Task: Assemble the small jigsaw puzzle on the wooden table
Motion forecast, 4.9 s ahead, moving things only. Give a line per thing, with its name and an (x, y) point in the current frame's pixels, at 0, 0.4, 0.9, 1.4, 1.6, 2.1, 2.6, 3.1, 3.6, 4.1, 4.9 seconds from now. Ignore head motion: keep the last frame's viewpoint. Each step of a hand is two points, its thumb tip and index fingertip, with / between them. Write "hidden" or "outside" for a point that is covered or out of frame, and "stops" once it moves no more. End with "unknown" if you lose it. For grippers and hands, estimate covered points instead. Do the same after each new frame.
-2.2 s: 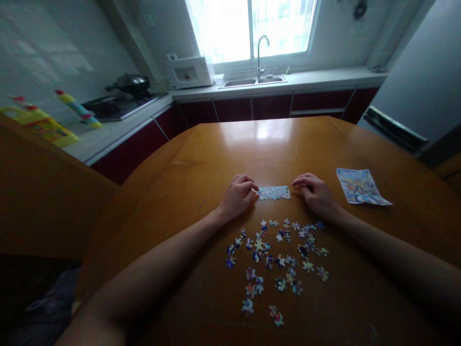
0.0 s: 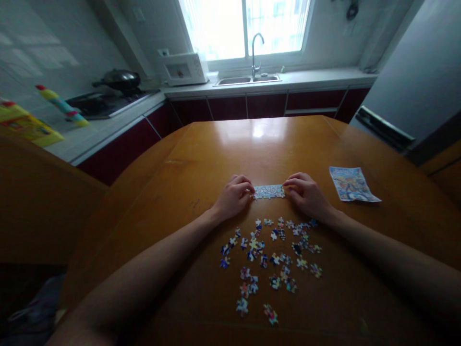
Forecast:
pale blue puzzle piece: (268, 222) (268, 222) (267, 222) (268, 205) (259, 200) stops
left hand: (248, 193)/(254, 197) (248, 192)/(254, 197) (249, 192)/(254, 197) (251, 194)/(256, 198) (251, 195)/(256, 199) (250, 194)/(256, 198) (250, 194)/(256, 198) (250, 194)/(257, 201) (250, 198)/(260, 204) (257, 206)/(255, 204) (255, 203)/(256, 201)
right hand: (288, 189)/(283, 188) (289, 188)/(285, 188) (269, 223)/(270, 226) (270, 204)/(270, 208) (261, 199)/(262, 201) (258, 197)/(258, 201) (258, 198)/(258, 201) (266, 196)/(258, 201) (263, 200)/(258, 205) (262, 202)/(261, 206) (261, 201)/(258, 204)

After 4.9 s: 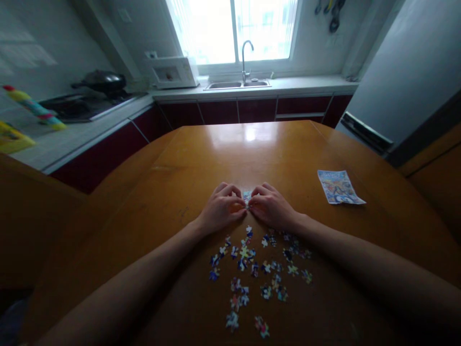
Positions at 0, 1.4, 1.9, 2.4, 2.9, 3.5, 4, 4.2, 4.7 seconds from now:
left hand: (246, 210)/(247, 207) (245, 208)/(248, 208) (245, 207)/(248, 204) (245, 207)/(247, 204) (246, 206)/(246, 209) (238, 204)/(247, 207) (236, 203)/(248, 207) (234, 204)/(247, 205) (237, 201)/(249, 202)
right hand: (251, 208)/(249, 210) (252, 207)/(249, 210) (252, 207)/(248, 204) (251, 207)/(247, 207) (252, 207)/(249, 209) (255, 203)/(249, 207) (256, 201)/(248, 204) (264, 188)/(254, 192) (250, 218)/(243, 224)

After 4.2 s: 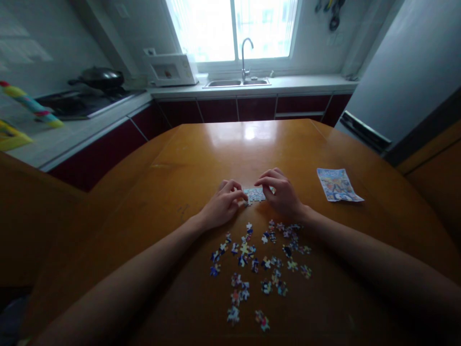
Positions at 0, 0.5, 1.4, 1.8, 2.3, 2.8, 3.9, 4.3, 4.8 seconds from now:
pale yellow puzzle piece: (244, 248) (244, 248) (243, 241) (256, 194) (254, 201) stops
right hand: (263, 185)/(254, 189) (250, 215)/(243, 220) (249, 243)/(249, 248) (257, 196)/(252, 193) (257, 201)/(255, 201) (254, 205)/(255, 206) (264, 192)/(258, 196) (260, 200)/(255, 206) (262, 200)/(254, 205)

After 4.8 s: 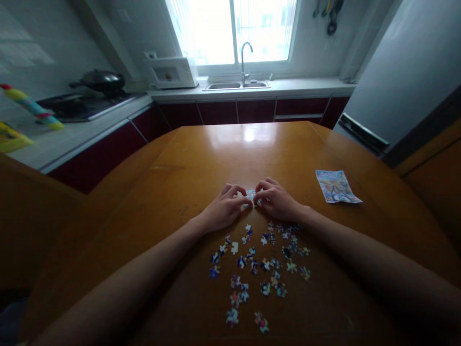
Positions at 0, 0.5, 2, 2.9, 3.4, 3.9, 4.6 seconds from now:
red and green puzzle piece: (261, 322) (261, 322) (261, 322) (262, 327) (263, 329) (262, 233) (262, 204)
right hand: (261, 201)/(254, 207) (267, 192)/(259, 197) (261, 200)/(255, 207) (259, 321)/(259, 323) (258, 316)/(262, 317) (267, 237)/(266, 239) (265, 203)/(266, 204)

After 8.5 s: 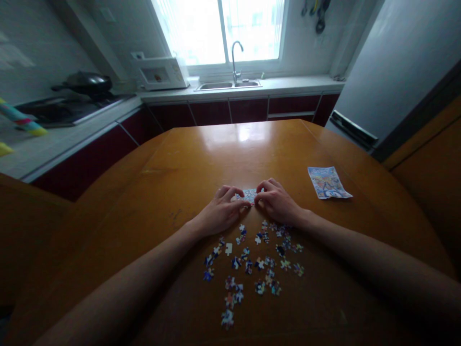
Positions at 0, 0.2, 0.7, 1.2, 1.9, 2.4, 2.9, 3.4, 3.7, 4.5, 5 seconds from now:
left hand: (241, 209)/(251, 207) (239, 209)/(252, 207) (238, 209)/(253, 206) (241, 208)/(252, 205) (237, 208)/(252, 201) (235, 206)/(249, 196) (235, 207)/(249, 199) stops
right hand: (259, 201)/(255, 207) (259, 200)/(255, 207) (261, 200)/(255, 207) (261, 200)/(254, 206) (268, 186)/(262, 194) (273, 182)/(266, 188) (273, 182)/(267, 188) (273, 183)/(267, 189) (273, 182)/(266, 189) (273, 183)/(267, 189) (269, 186)/(262, 187)

